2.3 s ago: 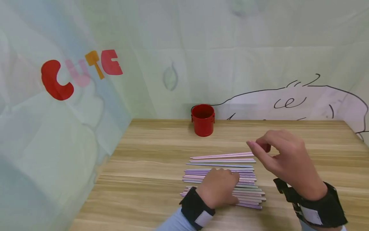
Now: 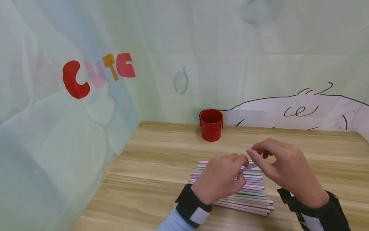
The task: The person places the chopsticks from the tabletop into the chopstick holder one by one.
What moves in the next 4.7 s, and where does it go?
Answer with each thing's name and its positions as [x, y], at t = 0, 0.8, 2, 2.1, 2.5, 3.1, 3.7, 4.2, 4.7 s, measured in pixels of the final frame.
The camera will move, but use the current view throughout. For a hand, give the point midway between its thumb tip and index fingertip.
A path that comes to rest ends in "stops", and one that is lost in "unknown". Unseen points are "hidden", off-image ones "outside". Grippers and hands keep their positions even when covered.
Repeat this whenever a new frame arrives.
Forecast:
purple chopstick: [242, 170] [237, 153] [200, 110] [201, 111] [207, 116] [210, 120] stops
pink chopstick: [234, 207] [234, 207] [234, 207] [234, 207] [234, 207] [234, 207] [229, 200] [230, 196] [235, 187]
left hand: [237, 169] [231, 152] [188, 108] [187, 108] [194, 110] [194, 109] [205, 114] [222, 124] [231, 133]
right hand: [242, 153] [233, 153] [237, 188] [236, 191] [237, 202] [237, 205] [237, 204] [236, 197] [234, 186]

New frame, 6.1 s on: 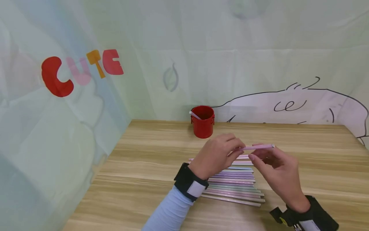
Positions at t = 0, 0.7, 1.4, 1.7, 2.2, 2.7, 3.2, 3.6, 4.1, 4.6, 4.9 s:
pink chopstick: [242, 149] [219, 118] [197, 114] [199, 113] [203, 116] stops
pale pink chopstick: [225, 200] [225, 200] [225, 200] [225, 200] [219, 198] [220, 198] [220, 189] [226, 180] [238, 163] [242, 158] [243, 157]
left hand: [236, 150] [215, 124] [194, 114] [195, 114] [195, 113] [202, 115] [212, 122] [222, 129] [233, 147] [238, 159] [238, 157]
right hand: [244, 153] [224, 182] [226, 198] [227, 200] [230, 203] [233, 201] [230, 189] [230, 179] [238, 162] [245, 155] [245, 155]

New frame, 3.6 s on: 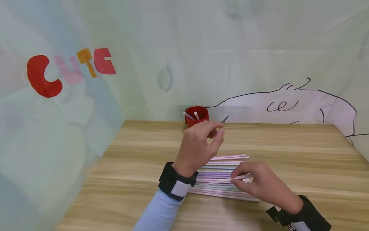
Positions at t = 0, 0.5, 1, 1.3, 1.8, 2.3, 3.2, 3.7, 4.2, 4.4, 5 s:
pale pink chopstick: [220, 182] [232, 164] [236, 159] [237, 157] [222, 140] [175, 111] [185, 115] [193, 116] stops
left hand: [216, 130] [227, 148] [232, 160] [232, 158] [217, 141] [175, 110] [181, 115] [181, 109] [185, 111] [189, 113] [203, 121]
right hand: [224, 179] [232, 163] [239, 156] [239, 155] [230, 162] [220, 176] [218, 179] [217, 180] [216, 184] [218, 188] [227, 196]

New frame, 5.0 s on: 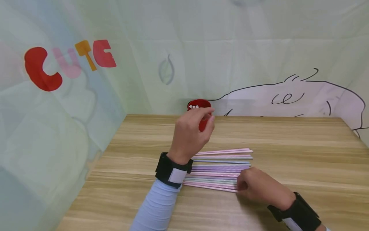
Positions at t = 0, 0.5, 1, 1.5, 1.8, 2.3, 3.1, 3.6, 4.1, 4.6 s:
pale pink chopstick: [219, 189] [220, 190] [221, 187] [222, 180] [230, 172] [242, 142] [230, 132] [175, 105] [181, 101] [189, 105]
left hand: [206, 115] [209, 118] [213, 121] [217, 124] [221, 127] [229, 138] [223, 133] [171, 103] [174, 97] [182, 101]
right hand: [231, 191] [233, 193] [232, 188] [232, 176] [235, 167] [245, 141] [229, 137] [218, 156] [221, 174] [218, 181]

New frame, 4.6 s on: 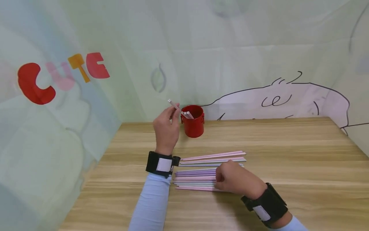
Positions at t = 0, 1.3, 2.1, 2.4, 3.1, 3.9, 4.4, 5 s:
pale pink chopstick: [179, 110] hidden hidden hidden [188, 116] stops
pink chopstick: [210, 189] [210, 189] [208, 188] [208, 186] [217, 163] [221, 148] [222, 145] [214, 124]
left hand: [173, 107] [185, 111] [190, 115] [192, 116] [204, 125] [220, 146] [215, 146] [202, 129]
right hand: [211, 184] [212, 186] [208, 185] [207, 185] [212, 164] [219, 151] [228, 142] [225, 143]

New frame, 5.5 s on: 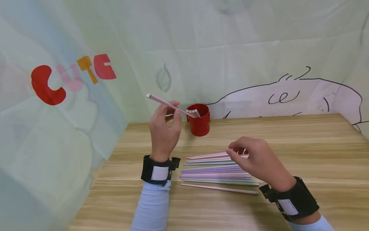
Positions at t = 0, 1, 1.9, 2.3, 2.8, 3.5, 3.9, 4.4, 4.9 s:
pink chopstick: [173, 107] [183, 111] [191, 113] stops
pale beige chopstick: [220, 189] [220, 189] [220, 189] [220, 189] [216, 190] [219, 190] [221, 181] [231, 160] [234, 151]
left hand: [173, 106] [177, 109] [179, 110] [179, 112] [184, 115] [193, 120] [197, 122] [202, 125] [226, 142]
right hand: [220, 152] [216, 158] [216, 160] [221, 176] [235, 191] [240, 188] [238, 173] [238, 141] [242, 140]

